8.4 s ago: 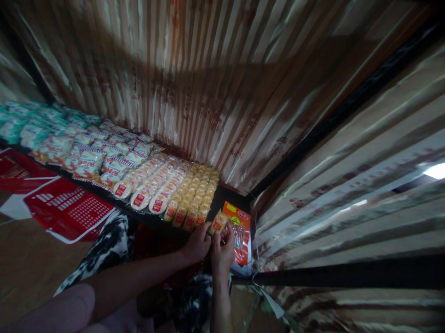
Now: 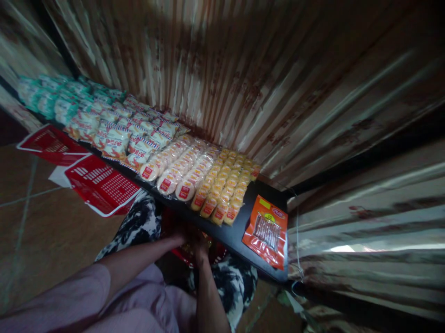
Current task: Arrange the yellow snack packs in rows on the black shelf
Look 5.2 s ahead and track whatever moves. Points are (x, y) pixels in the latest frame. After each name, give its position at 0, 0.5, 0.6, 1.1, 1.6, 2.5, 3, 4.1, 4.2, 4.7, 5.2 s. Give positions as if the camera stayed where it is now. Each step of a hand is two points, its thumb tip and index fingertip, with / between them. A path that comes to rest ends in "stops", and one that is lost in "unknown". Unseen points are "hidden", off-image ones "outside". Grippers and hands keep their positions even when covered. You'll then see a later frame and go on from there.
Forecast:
yellow snack pack with red label: hidden (198, 237) (197, 237) (194, 239) (191, 240) (196, 256) (211, 261) (218, 254) (219, 254) (230, 254) (239, 252)

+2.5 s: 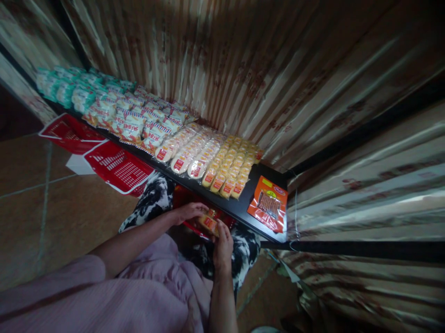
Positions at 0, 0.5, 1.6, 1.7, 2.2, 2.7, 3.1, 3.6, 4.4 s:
yellow snack pack with red label: (209, 223) (223, 225) (228, 220) (230, 220) (239, 220) (246, 219) (253, 212) (254, 207) (271, 190)
left hand: (204, 216)/(209, 212) (216, 228)/(217, 221) (220, 228)/(218, 221) (221, 227)/(219, 220) (226, 225)/(229, 221) (233, 222)/(239, 221) (240, 217)/(246, 215) (244, 215)/(248, 211) (267, 197)/(264, 190)
right hand: (220, 223)/(216, 220) (238, 225)/(231, 218) (230, 226)/(233, 221) (229, 226)/(233, 220) (237, 226)/(242, 223) (246, 226)/(249, 222) (253, 219)/(254, 218) (255, 213)/(255, 214) (269, 195)/(269, 194)

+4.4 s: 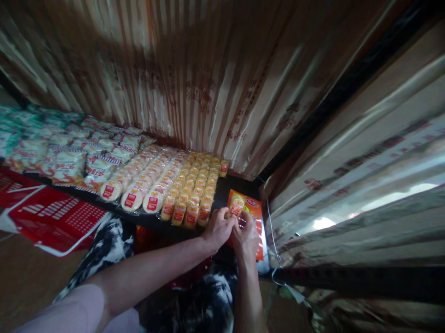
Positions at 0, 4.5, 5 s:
yellow snack pack with red label: (236, 208) hidden (222, 173)

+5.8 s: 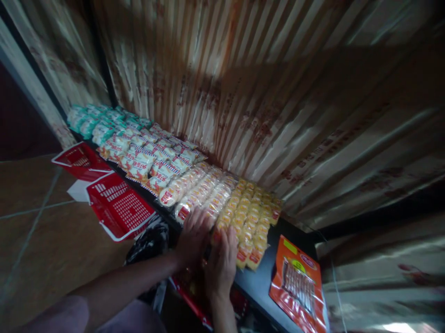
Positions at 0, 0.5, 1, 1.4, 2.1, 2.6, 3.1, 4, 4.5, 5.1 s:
left hand: (208, 235)/(211, 219) (196, 221)/(201, 206) (181, 206)/(181, 192) (182, 203)/(183, 189) (182, 202)/(184, 188) stops
right hand: (218, 245)/(221, 228) (191, 218)/(198, 203) (192, 210)/(198, 198) (188, 209)/(196, 198) (188, 209)/(196, 197) (189, 208)/(196, 197) (188, 208)/(194, 197) (188, 211)/(195, 199) stops

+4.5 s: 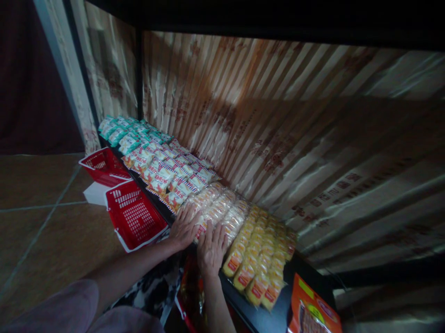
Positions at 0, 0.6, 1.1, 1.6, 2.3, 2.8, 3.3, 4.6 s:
left hand: (198, 225)/(201, 212) (200, 223)/(203, 209) (183, 208)/(185, 196) (183, 205)/(186, 193) (182, 205)/(185, 192) (170, 183)/(165, 173) (169, 182)/(163, 171) (177, 200)/(178, 187)

